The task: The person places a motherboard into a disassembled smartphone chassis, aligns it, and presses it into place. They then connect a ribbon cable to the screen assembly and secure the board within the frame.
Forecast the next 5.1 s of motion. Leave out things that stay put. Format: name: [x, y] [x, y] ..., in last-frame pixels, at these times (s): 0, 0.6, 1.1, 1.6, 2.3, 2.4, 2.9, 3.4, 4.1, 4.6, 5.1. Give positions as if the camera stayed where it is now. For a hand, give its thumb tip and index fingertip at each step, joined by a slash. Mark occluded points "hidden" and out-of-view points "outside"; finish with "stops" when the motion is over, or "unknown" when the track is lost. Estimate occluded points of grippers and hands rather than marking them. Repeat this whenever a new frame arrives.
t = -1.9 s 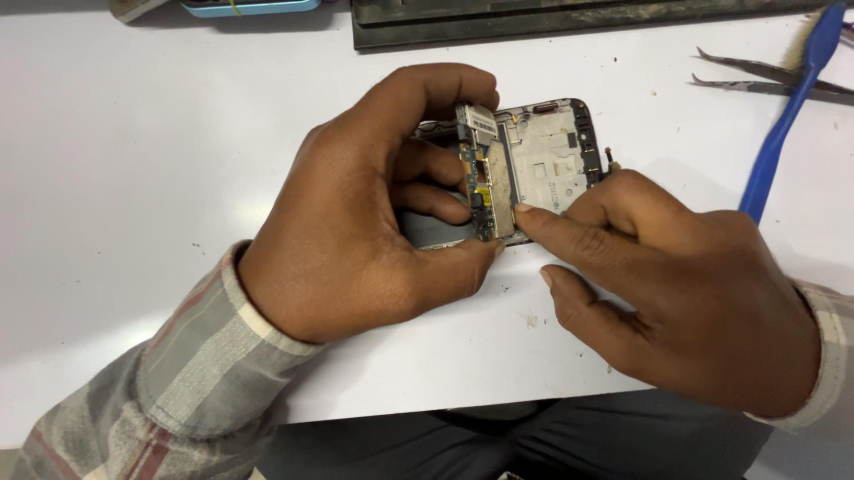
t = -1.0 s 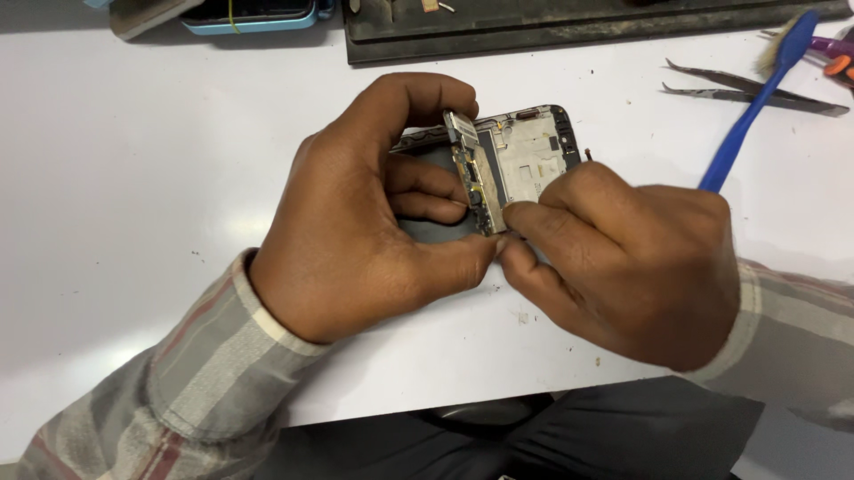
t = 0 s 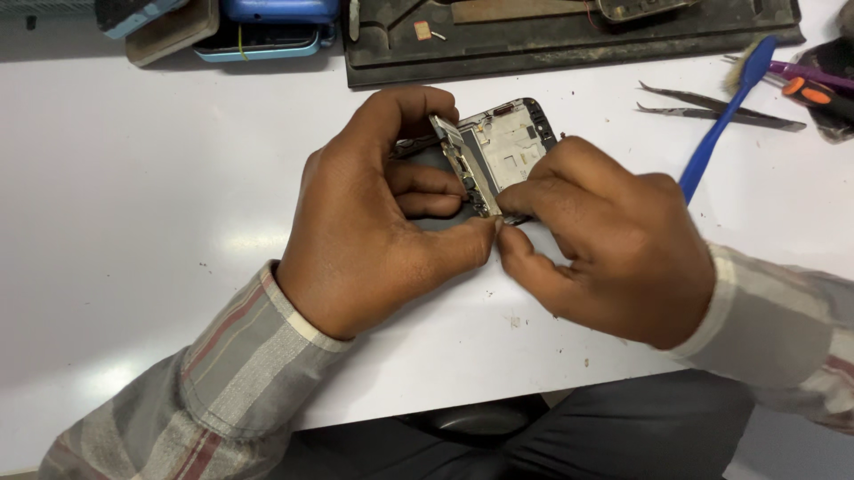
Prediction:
smartphone motherboard: [466, 167] [497, 158] [499, 157] [498, 153] [490, 154] [493, 155] [489, 156] [488, 156] [482, 158] [488, 162] [496, 165]
open smartphone chassis: [471, 169] [506, 157] [512, 150] [510, 146] [505, 151] [506, 152] [505, 152] [504, 152] [504, 156] [504, 164] [509, 172]
left hand: [492, 228]/[450, 108] [515, 216]/[487, 95] [518, 218]/[494, 93] [515, 214]/[492, 87] [507, 211]/[482, 91] [508, 213]/[482, 90] [503, 212]/[477, 89] [507, 212]/[477, 95] [497, 219]/[472, 92] [497, 222]/[475, 89] [504, 231]/[484, 92]
right hand: [509, 233]/[507, 205] [554, 200]/[534, 189] [544, 195]/[532, 186] [536, 193]/[531, 180] [539, 203]/[525, 182] [537, 202]/[530, 184] [545, 206]/[520, 189] [545, 210]/[520, 193] [553, 221]/[517, 199] [535, 204]/[521, 195] [532, 207]/[527, 193]

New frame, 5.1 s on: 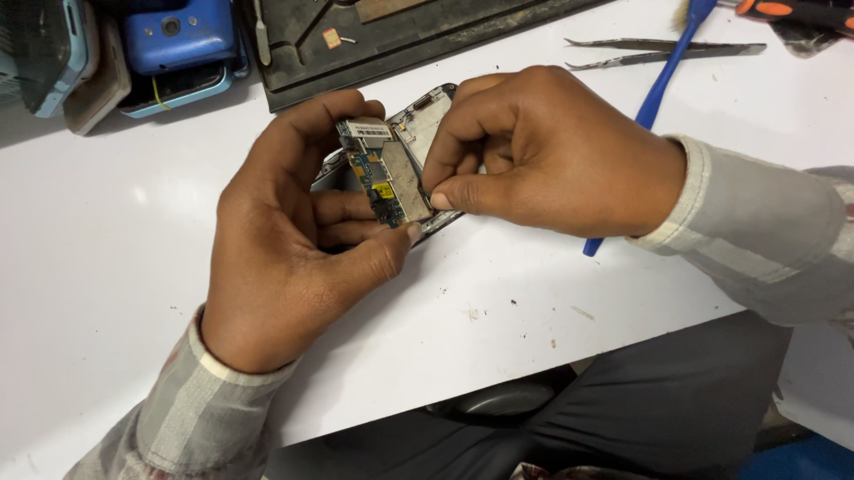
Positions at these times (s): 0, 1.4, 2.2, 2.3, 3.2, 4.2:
smartphone motherboard: [384, 172] [362, 201] [369, 197] [369, 199] [353, 210] [378, 188]
open smartphone chassis: [398, 176] [391, 183] [387, 171] [388, 171] [388, 172] [378, 191]
left hand: [406, 235]/[356, 101] [389, 251]/[329, 138] [403, 242]/[322, 137] [399, 245]/[324, 135] [404, 254]/[307, 140] [415, 242]/[342, 117]
right hand: [443, 202]/[438, 188] [417, 254]/[414, 225] [425, 253]/[442, 219] [420, 248]/[442, 219] [418, 258]/[425, 230] [469, 214]/[440, 203]

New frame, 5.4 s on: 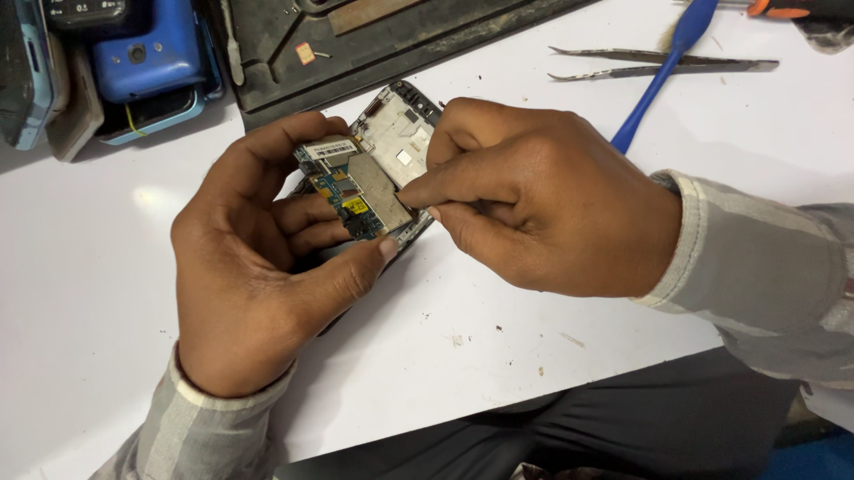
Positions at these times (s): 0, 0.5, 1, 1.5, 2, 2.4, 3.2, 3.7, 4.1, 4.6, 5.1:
smartphone motherboard: [354, 188] [350, 193] [351, 206] [335, 226] [329, 229] [329, 229] [334, 201] [304, 226] [286, 280] [267, 318] [258, 315]
open smartphone chassis: [358, 197] [358, 197] [358, 197] [358, 197] [358, 197] [358, 197] [358, 197] [331, 208] [355, 207] [366, 203] [366, 203]
left hand: [379, 247]/[322, 126] [381, 243]/[323, 126] [379, 259]/[323, 142] [368, 278]/[310, 161] [362, 284]/[303, 162] [358, 285]/[298, 165] [367, 260]/[303, 139] [341, 284]/[270, 160] [327, 325]/[248, 216] [310, 328]/[192, 258] [304, 329]/[168, 259]
right hand: [446, 213]/[408, 201] [441, 221]/[403, 210] [426, 221]/[407, 213] [410, 229]/[408, 225] [391, 236]/[404, 220] [390, 236]/[403, 220] [397, 207]/[418, 210] [384, 222]/[400, 225] [362, 241]/[382, 236] [355, 260]/[375, 254] [334, 270]/[361, 268]

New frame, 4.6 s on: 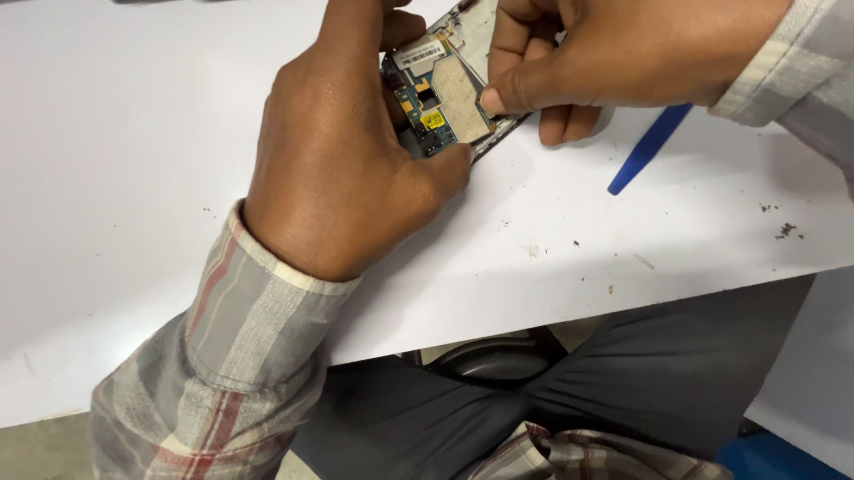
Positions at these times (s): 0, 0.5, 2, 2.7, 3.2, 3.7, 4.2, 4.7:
smartphone motherboard: [438, 99] [420, 101] [399, 105] [387, 92] [385, 88] [381, 98] [379, 96] [376, 93]
left hand: [461, 134]/outside [443, 142]/outside [432, 159]/outside [428, 150]/outside [431, 158]/outside [429, 170]/outside [421, 164]/outside [421, 161]/outside
right hand: [491, 91]/[507, 94] [473, 95]/[498, 99] [480, 94]/[495, 99] [470, 89]/[499, 92] [465, 82]/[499, 91] [458, 97]/[490, 103] [459, 95]/[489, 98] [462, 91]/[501, 102]

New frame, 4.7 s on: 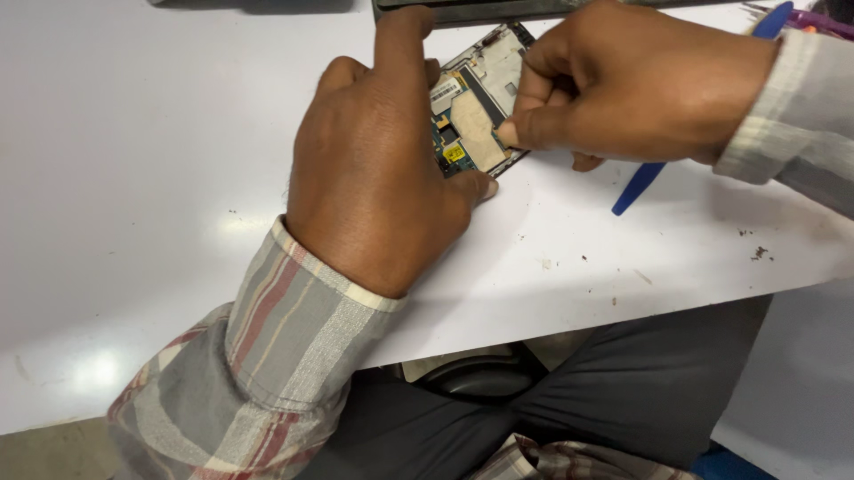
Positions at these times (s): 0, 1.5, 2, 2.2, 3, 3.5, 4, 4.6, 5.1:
smartphone motherboard: [459, 129] [467, 26] [470, 45] [468, 55] [483, 63] [478, 68] [472, 53] [475, 44] [479, 84]
blue toothbrush: [702, 100] [702, 100] [702, 100] [702, 100] [682, 107] [668, 199] [647, 150] [629, 169] [641, 45]
left hand: [484, 189]/[431, 10] [480, 88]/outside [484, 112]/outside [483, 123]/outside [489, 130]/outside [497, 124]/outside [504, 110]/outside [504, 99]/outside [500, 135]/outside
right hand: [518, 129]/[548, 139] [523, 88]/[519, 59] [547, 87]/[526, 50] [559, 102]/[511, 79] [668, 70]/[709, 30] [697, 180]/[648, 155] [629, 175]/[661, 55] [635, 203]/[607, 131] [586, 144]/[567, 93]

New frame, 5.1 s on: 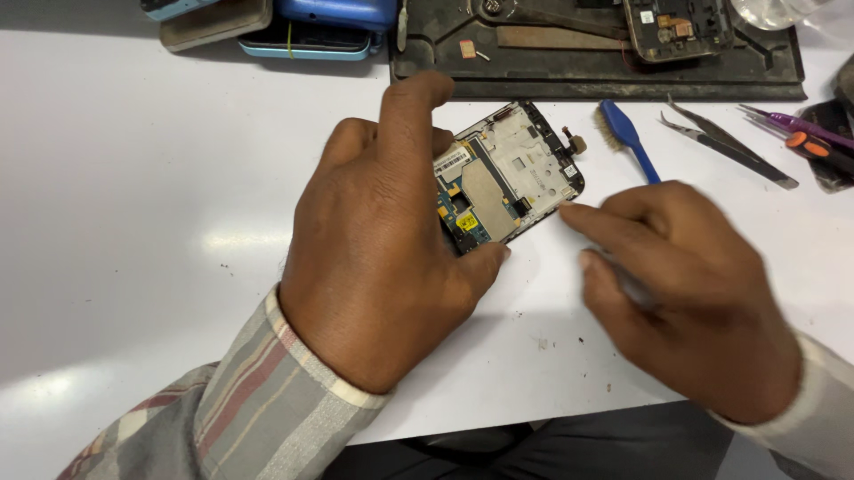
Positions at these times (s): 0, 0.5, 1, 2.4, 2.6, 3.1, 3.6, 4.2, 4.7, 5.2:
smartphone motherboard: [474, 199] [462, 199] [462, 211] hidden hidden [488, 230] [492, 227] [499, 212] [528, 188] [559, 155]
left hand: [494, 250]/[442, 86] [476, 252]/[429, 83] [469, 255]/[421, 81] [432, 223]/[418, 122] [441, 214]/[430, 118] [475, 259]/[446, 121] [469, 242]/[449, 110] [490, 256]/[467, 74] [541, 233]/[536, 21] [556, 179]/[572, 30]
right hand: [588, 264]/[570, 208] [551, 258]/[524, 211] [552, 257]/[516, 216] [569, 258]/[513, 208] [579, 257]/[526, 213] [600, 257]/[534, 220] [597, 252]/[538, 208] [632, 248]/[568, 192] [596, 198]/[556, 149] [620, 176]/[581, 141]

